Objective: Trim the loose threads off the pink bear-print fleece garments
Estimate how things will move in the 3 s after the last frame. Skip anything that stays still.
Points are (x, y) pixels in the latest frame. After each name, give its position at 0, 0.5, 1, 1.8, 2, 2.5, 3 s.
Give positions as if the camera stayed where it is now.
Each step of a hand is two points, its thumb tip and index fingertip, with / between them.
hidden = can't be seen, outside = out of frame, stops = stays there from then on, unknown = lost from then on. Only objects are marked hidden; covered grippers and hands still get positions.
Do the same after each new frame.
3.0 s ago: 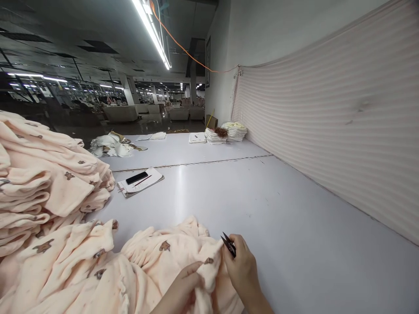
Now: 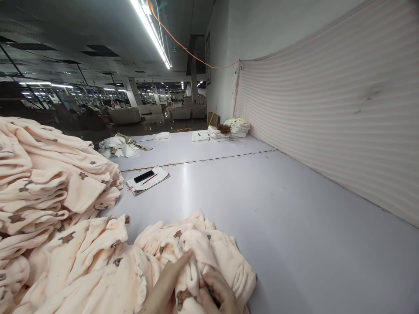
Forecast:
black thread snips: (213, 297) (215, 273) (222, 267) (231, 257) (230, 262) (233, 270) (217, 271)
pink bear-print fleece garment: (193, 260) (193, 265) (189, 257) (182, 256) (180, 257) (180, 261) (176, 261)
left hand: (191, 252)/(197, 251) (189, 273)/(189, 257) (207, 262)/(219, 255) (208, 260)/(212, 253) (206, 263)/(212, 253) (204, 266)/(212, 258) (197, 262)/(195, 261)
right hand: (204, 280)/(204, 280) (213, 270)/(209, 264) unknown

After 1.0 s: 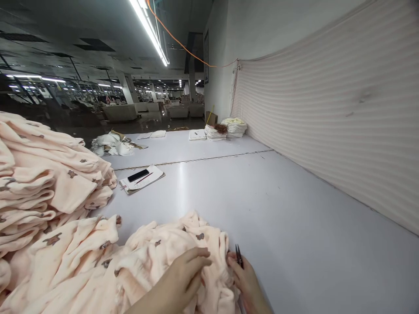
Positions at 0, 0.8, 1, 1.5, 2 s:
black thread snips: (214, 269) (224, 259) (222, 264) (225, 272) (208, 274)
pink bear-print fleece garment: (180, 260) (173, 258) (171, 260) (171, 264) (166, 264)
left hand: (199, 264)/(211, 257) (200, 262)/(204, 255) (198, 265)/(204, 255) (195, 269)/(203, 260) (188, 265)/(187, 264)

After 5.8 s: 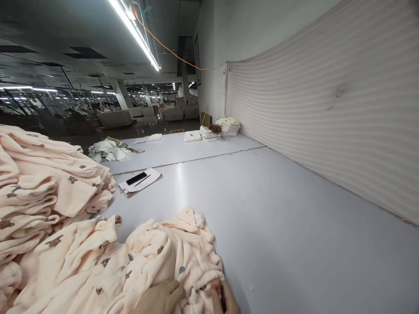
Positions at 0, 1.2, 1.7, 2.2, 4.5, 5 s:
black thread snips: hidden (202, 254) (205, 260) (210, 268) (211, 271) (218, 249)
pink bear-print fleece garment: (174, 260) (165, 257) (165, 258) (166, 258) (171, 270) (174, 259)
left hand: outside/(188, 306) (183, 265)/(193, 256) (197, 257)/(197, 263) (187, 253)/(188, 254) (168, 305)/(175, 275) unknown

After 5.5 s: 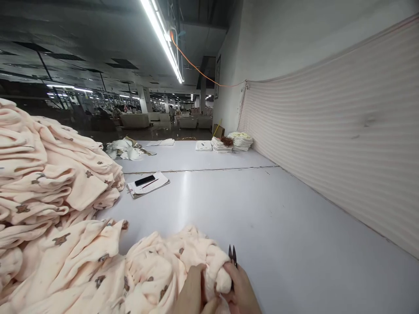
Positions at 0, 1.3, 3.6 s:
black thread snips: (233, 258) (217, 299) hidden
pink bear-print fleece garment: (177, 270) (166, 290) (170, 276)
left hand: (211, 301)/(213, 276) (191, 308)/(202, 290) (183, 290)/(174, 294)
right hand: (221, 259)/(216, 262) (211, 300)/(207, 292) unknown

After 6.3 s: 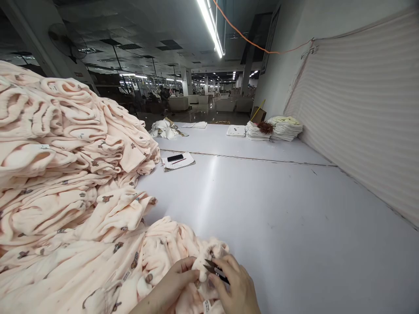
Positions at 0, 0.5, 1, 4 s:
black thread snips: (217, 271) (208, 266) (218, 276) outside
pink bear-print fleece garment: (178, 265) (176, 266) (174, 266) (145, 297)
left hand: (204, 275)/(205, 270) (206, 279)/(206, 279) (200, 272)/(206, 268) (180, 286)/(178, 280)
right hand: (213, 273)/(211, 263) (207, 264)/(207, 264) (209, 275)/(207, 271) outside/(185, 310)

